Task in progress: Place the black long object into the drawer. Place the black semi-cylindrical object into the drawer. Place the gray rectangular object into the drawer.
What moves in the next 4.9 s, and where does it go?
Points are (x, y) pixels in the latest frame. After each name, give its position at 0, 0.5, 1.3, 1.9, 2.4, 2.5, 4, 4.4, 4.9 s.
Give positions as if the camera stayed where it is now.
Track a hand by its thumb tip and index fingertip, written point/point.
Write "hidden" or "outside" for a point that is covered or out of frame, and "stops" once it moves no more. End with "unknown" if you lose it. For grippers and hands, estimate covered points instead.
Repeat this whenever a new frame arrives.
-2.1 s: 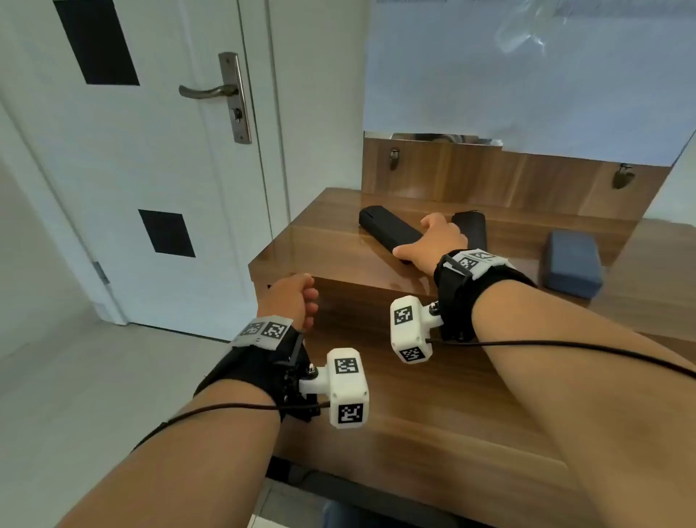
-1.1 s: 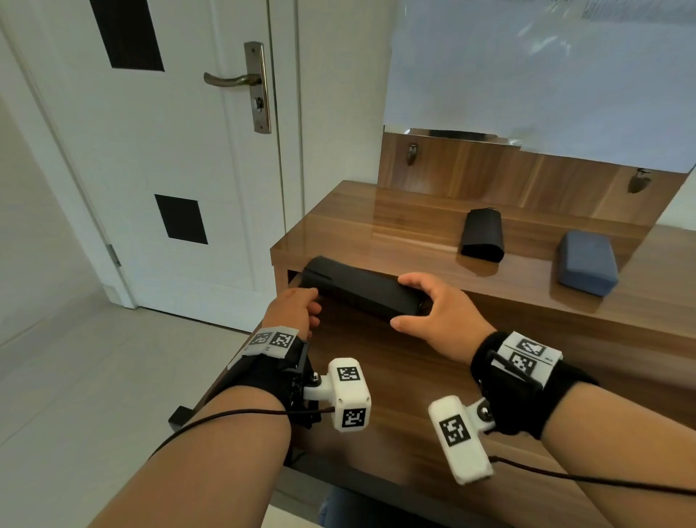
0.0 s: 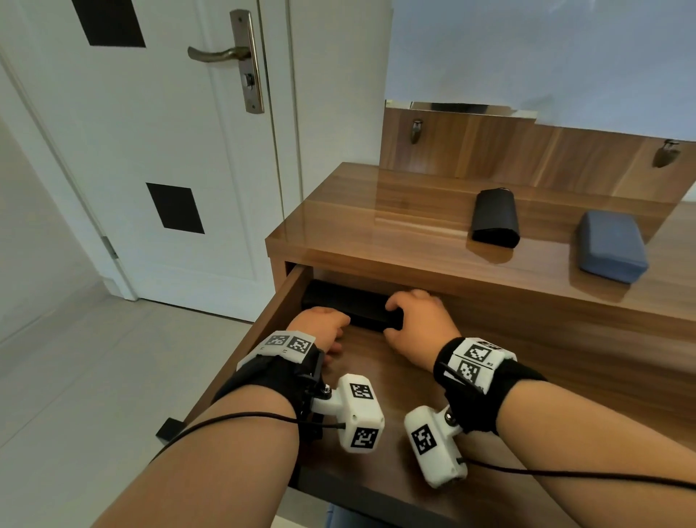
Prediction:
black semi-cylindrical case: (496, 217) (496, 217) (476, 203) (364, 280) (358, 339) stops
gray rectangular case: (611, 245) (611, 245) (611, 245) (611, 245) (611, 245) (611, 245) (611, 245) (619, 234) (474, 248)
left hand: (348, 313)/(349, 313) (348, 309)/(352, 313) (351, 307)/(355, 310) (318, 291)/(321, 294) (320, 297)/(320, 311) (335, 305)/(332, 312) (397, 277)/(402, 285) (402, 290)/(406, 297) (379, 293)/(384, 301)
right hand: (386, 329)/(385, 306) (464, 218)/(474, 205) (461, 221)/(494, 200) (391, 316)/(394, 273) (382, 378)/(369, 321) (385, 367)/(373, 312) (574, 245)/(625, 228) (582, 254)/(623, 242) (481, 274)/(491, 238)

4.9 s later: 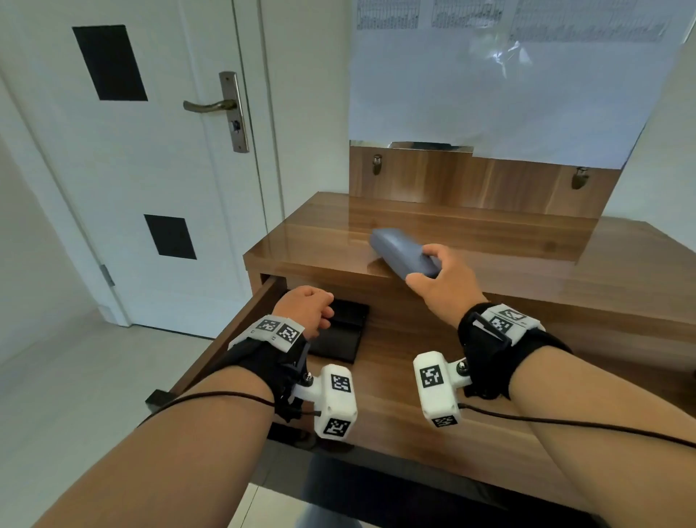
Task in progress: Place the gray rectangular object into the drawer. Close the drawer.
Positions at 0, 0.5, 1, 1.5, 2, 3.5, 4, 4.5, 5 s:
gray rectangular case: (405, 255) (323, 310) (311, 344) (309, 357) (311, 363) (321, 366) (321, 366) (321, 366) hidden
wooden drawer with black front: (468, 397) (468, 397) (468, 397) (468, 397) (468, 397) (468, 397) (468, 397) (467, 371) (471, 345)
left hand: (330, 292)/(335, 299) (277, 292)/(280, 298) (280, 305)/(284, 312) (276, 307)/(278, 309) (283, 321)/(286, 325) (310, 291)/(313, 298) (322, 274)/(327, 279) (328, 265)/(330, 268) (334, 269)/(340, 273)
right hand: (409, 275)/(421, 247) (344, 337)/(335, 300) (336, 369)/(318, 330) (336, 390)/(315, 344) (331, 385)/(318, 339) (380, 482)/(353, 376) (384, 453)/(360, 340) (396, 364)/(403, 276) (403, 310)/(431, 281)

